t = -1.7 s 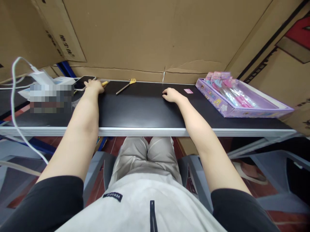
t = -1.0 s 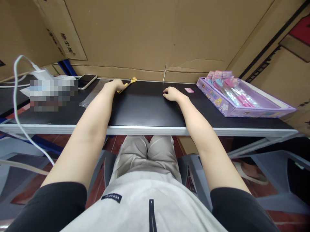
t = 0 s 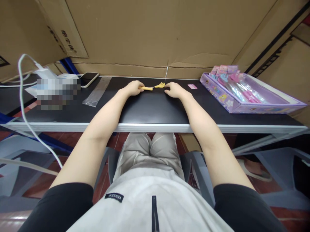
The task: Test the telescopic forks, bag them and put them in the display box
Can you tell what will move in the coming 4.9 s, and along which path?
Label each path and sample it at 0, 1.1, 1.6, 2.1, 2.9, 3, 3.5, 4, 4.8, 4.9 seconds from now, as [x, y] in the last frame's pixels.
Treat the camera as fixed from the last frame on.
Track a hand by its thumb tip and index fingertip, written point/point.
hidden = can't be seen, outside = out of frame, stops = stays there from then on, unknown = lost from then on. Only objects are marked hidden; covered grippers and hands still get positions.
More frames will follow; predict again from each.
yellow fork handle: [145, 88] [138, 88] [137, 88] [138, 87] [139, 88] [139, 88] [140, 88] [141, 88] [139, 87] [139, 87]
telescopic metal fork with yellow head: [156, 86] [165, 89] [165, 88] [166, 88] [167, 90] [167, 90] [165, 90] [165, 89] [165, 87] [165, 87]
left hand: [142, 90]/[144, 88] [135, 89]/[137, 87] [134, 89]/[137, 87] [134, 89]/[137, 87] [137, 89]/[139, 88] [137, 89]/[139, 89] [137, 89]/[140, 89] [137, 90]/[141, 90] [139, 88]/[140, 88] [141, 88]/[140, 87]

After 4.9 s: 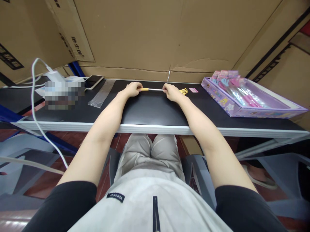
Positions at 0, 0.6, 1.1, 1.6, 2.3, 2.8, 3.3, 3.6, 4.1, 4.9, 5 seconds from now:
yellow fork handle: [141, 90] [142, 88] [142, 88] [144, 87] [144, 85] [145, 84] [145, 84] [146, 84] [146, 86] [147, 86] [148, 86]
telescopic metal fork with yellow head: [167, 90] [167, 90] [168, 91] [169, 89] [171, 88] stops
left hand: [144, 90]/[142, 90] [140, 89]/[143, 89] [141, 90]/[143, 90] [140, 89]/[142, 89] [141, 87]/[144, 87] [141, 87]/[144, 87] [142, 86]/[145, 86] [140, 85]/[141, 85] [139, 88]/[138, 89] stops

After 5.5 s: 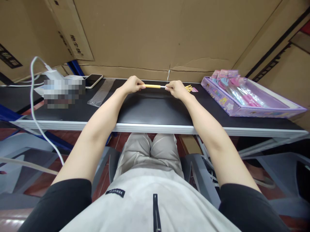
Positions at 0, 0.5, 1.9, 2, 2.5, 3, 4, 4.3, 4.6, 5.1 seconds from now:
yellow fork handle: [152, 86] [150, 87] [150, 85] [149, 84] [146, 89] [145, 89] [142, 83] [145, 86] stops
telescopic metal fork with yellow head: [170, 88] [167, 89] [166, 87] [165, 86] [162, 89] [159, 90] [161, 80] [163, 82] stops
left hand: [144, 88]/[143, 89] [142, 88]/[143, 88] [141, 86]/[141, 87] [140, 86]/[141, 86] [148, 90]/[150, 91] [150, 90]/[152, 91] [146, 84]/[148, 84] [151, 87]/[151, 87] stops
right hand: [162, 88]/[166, 93] [161, 89]/[162, 94] [163, 87]/[164, 92] [161, 87]/[163, 93] [158, 90]/[159, 93] [157, 91]/[158, 89] unknown

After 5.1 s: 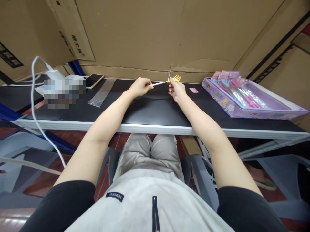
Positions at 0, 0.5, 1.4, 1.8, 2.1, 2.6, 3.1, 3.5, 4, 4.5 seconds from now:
yellow fork handle: [145, 86] [145, 86] [144, 86] [143, 84] [142, 83] [135, 82] [133, 83] [132, 83] [146, 85] [146, 82]
telescopic metal fork with yellow head: [164, 82] [164, 82] [163, 82] [164, 80] [165, 79] [171, 77] [173, 79] [172, 78] [166, 81] [166, 78]
left hand: [152, 87]/[151, 88] [151, 86]/[151, 88] [151, 87]/[149, 89] [152, 86]/[150, 87] [148, 84]/[147, 86] [141, 83]/[141, 84] [136, 86]/[137, 86] [137, 84]/[138, 85] [151, 86]/[150, 89] [151, 83]/[151, 85]
right hand: [166, 76]/[170, 82] [163, 75]/[170, 81] [162, 76]/[169, 82] [164, 74]/[169, 79] [167, 72]/[173, 77] [191, 70]/[194, 75] [201, 75]/[200, 78] [196, 73]/[196, 77] [167, 69]/[172, 79] [170, 71]/[174, 77]

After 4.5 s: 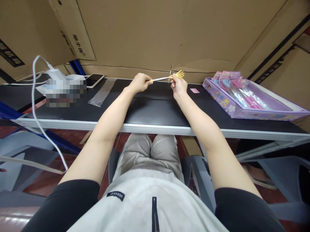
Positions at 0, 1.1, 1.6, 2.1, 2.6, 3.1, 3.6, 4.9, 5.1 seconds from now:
yellow fork handle: [146, 82] [126, 83] [131, 83] [144, 84] [139, 82] [127, 83] [126, 83] [144, 89] [143, 96]
left hand: [151, 83]/[152, 85] [131, 85]/[131, 85] [135, 84]/[135, 85] [149, 86]/[149, 88] [143, 82]/[143, 84] [133, 83]/[132, 83] [131, 84]/[131, 83] [150, 90]/[148, 92] [156, 93]/[152, 95]
right hand: [171, 71]/[175, 77] [199, 74]/[200, 79] [191, 68]/[192, 79] [169, 68]/[174, 79] [179, 67]/[182, 76] [197, 72]/[199, 79] [196, 70]/[199, 79] [166, 74]/[173, 81] [169, 73]/[175, 82]

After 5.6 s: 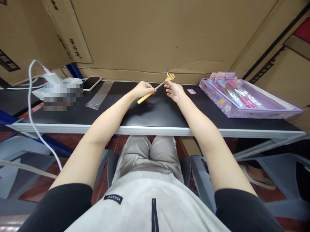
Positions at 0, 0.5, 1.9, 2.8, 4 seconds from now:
yellow fork handle: [145, 97] [146, 97] [151, 101] [154, 101] [155, 101]
telescopic metal fork with yellow head: [163, 83] [152, 86] [151, 90] stops
long clear plastic bag: [100, 95] [100, 95] [100, 95] [100, 94] [111, 93]
left hand: [156, 91]/[153, 94] [150, 91]/[148, 94] [140, 92]/[140, 92] [126, 91]/[117, 85] [124, 95]/[119, 86]
right hand: [163, 78]/[167, 83] [161, 87]/[160, 87] [150, 97]/[147, 98] stops

